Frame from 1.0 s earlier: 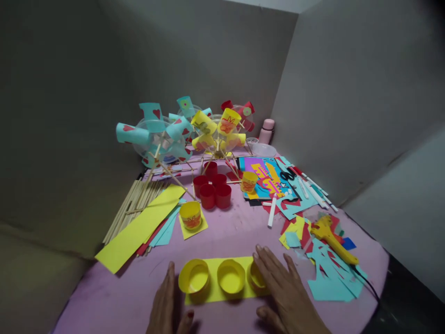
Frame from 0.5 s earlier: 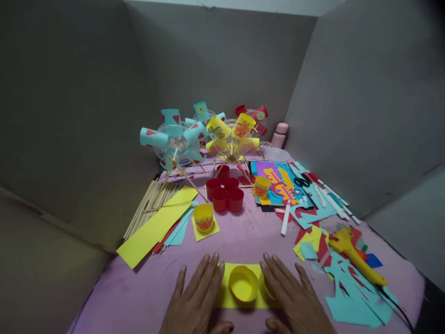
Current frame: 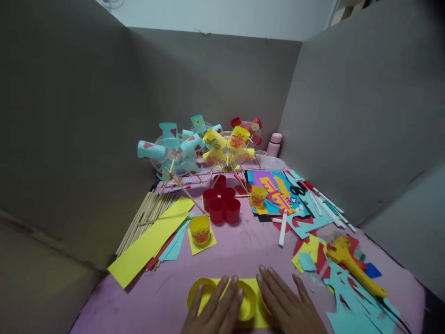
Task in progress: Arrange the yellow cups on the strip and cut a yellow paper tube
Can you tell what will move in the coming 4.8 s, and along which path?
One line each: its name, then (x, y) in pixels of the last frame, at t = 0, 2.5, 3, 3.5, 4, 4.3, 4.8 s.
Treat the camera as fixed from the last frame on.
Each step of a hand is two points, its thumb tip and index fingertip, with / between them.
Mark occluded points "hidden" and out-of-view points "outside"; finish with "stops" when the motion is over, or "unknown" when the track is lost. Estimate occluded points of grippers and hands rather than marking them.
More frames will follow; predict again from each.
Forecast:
yellow strip with three cups: (240, 302) hidden (239, 291) (244, 269) (246, 245) (244, 240) (245, 237)

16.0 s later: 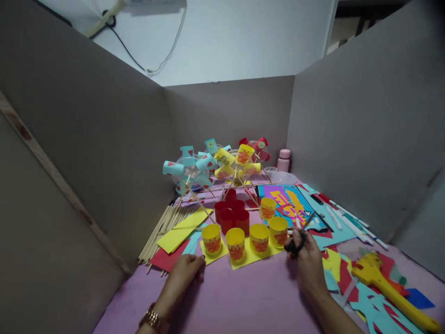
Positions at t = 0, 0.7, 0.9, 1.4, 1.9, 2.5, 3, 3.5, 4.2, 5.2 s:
yellow paper tube on square base: (212, 240) (207, 244) (195, 249) (256, 236) (252, 252) (271, 265) (266, 269) (274, 276) (270, 293) (272, 302)
black-handled scissors: (299, 238) (283, 247) (271, 254) (287, 250) (281, 252) (288, 242) (286, 244) (284, 247) (282, 254) (286, 254)
left hand: (207, 255)/(202, 274) (201, 261)/(196, 270) (192, 270)/(184, 276) (246, 249)/(238, 251) (233, 237)/(242, 248) (234, 256)/(239, 259) (237, 261)/(240, 259) (238, 263)/(242, 266) (238, 271)/(244, 264) (243, 274)/(250, 271)
right hand: (295, 230)/(292, 232) (275, 238)/(274, 238) (260, 252)/(261, 249) (274, 250)/(276, 240) (258, 261)/(267, 249) (270, 272)/(277, 255) unknown

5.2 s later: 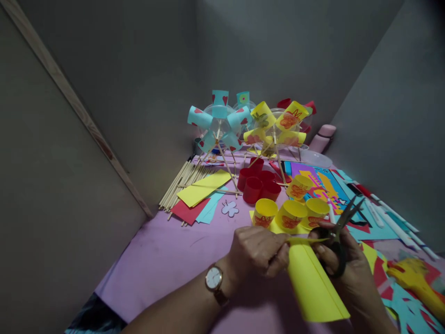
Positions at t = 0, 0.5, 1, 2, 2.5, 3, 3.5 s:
yellow paper tube on square base: (313, 280) (321, 282) (329, 290) (321, 295) (326, 297) (320, 296) (322, 296)
black-handled scissors: (337, 237) (336, 238) (336, 238) (344, 244) (337, 249) (332, 248) (331, 246)
left hand: (285, 247)/(291, 244) (293, 247)/(289, 253) (299, 260)/(299, 254) (294, 257)/(305, 252) (298, 258)/(307, 253) (296, 255)/(306, 253) (301, 260)/(312, 250)
right hand: (314, 242)/(320, 227) (313, 243)/(319, 228) (312, 245)/(318, 232) (321, 249)/(325, 234) (313, 254)/(317, 240) (310, 254)/(312, 240) (310, 252)/(312, 239)

